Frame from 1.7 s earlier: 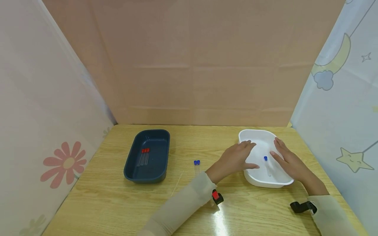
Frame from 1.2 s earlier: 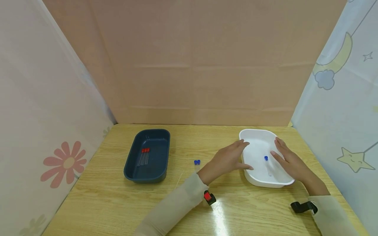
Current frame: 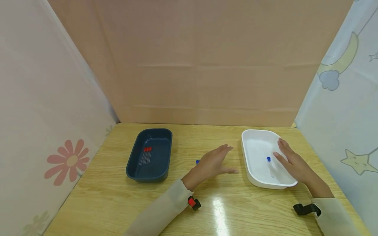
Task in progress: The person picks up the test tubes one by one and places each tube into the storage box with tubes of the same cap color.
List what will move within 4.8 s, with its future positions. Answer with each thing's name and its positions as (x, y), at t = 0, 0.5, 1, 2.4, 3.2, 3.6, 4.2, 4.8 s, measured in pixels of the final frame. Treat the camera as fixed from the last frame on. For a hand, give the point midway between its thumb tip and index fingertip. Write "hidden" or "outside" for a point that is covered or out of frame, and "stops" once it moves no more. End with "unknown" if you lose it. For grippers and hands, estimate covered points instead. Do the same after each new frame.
clear test tube with blue cap: (197, 162) (197, 162) (197, 162) (197, 162) (197, 162) (198, 170) (199, 164) (203, 160)
left hand: (239, 161) (232, 162) (222, 164) (204, 170) (203, 172) (202, 172) (202, 167) (206, 162)

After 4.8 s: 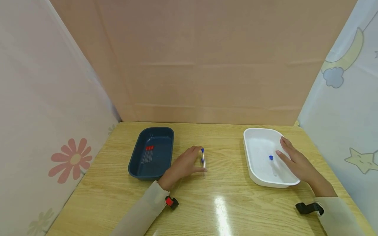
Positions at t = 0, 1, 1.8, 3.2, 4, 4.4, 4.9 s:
clear test tube with blue cap: (204, 159) (218, 162) (235, 162) (250, 161) (258, 159) (262, 159) (265, 160)
left hand: (208, 161) (224, 164) (240, 165) (256, 164) (264, 162) (268, 161) (271, 163)

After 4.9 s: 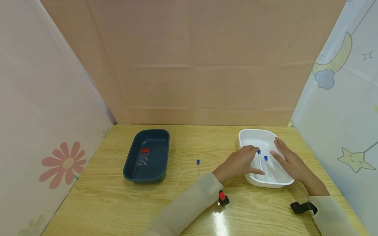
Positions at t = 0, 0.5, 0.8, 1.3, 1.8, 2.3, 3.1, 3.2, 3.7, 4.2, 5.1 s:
clear test tube with blue cap: (260, 161) (262, 162) (265, 164) (265, 166) stops
left hand: (267, 163) (268, 166) (271, 169) (271, 172) (271, 173) (272, 173) (273, 174) (273, 174) (273, 175) (276, 171) (266, 161)

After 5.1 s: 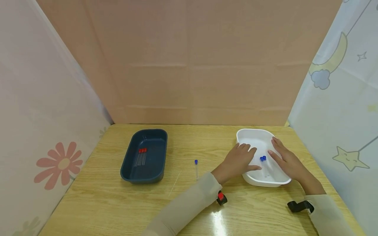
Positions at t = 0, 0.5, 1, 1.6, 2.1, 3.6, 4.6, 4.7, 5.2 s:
left hand: (263, 161) (252, 159) (243, 161) (230, 162) (216, 161) (200, 173) (200, 174) (200, 174) (203, 168)

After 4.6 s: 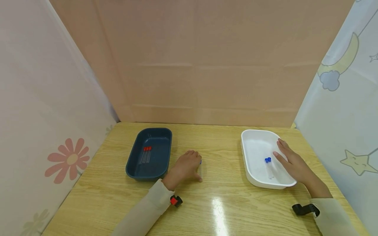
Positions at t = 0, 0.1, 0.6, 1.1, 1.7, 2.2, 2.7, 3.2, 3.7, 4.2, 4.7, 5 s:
clear test tube with blue cap: (201, 170) (201, 170) (203, 164) (207, 159) (215, 158) (225, 156) (234, 157) (246, 159) (255, 160) (259, 160) (262, 163) (263, 164)
left hand: (203, 173) (204, 173) (206, 168) (211, 162) (220, 160) (230, 158) (239, 160) (252, 162) (260, 163) (264, 163) (268, 166) (269, 169)

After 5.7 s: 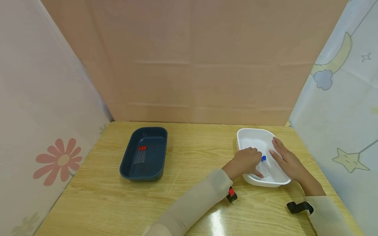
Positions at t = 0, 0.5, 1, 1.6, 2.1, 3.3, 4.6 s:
left hand: (266, 171) (266, 170) (265, 171) (266, 171) (267, 171) (264, 154) (216, 149)

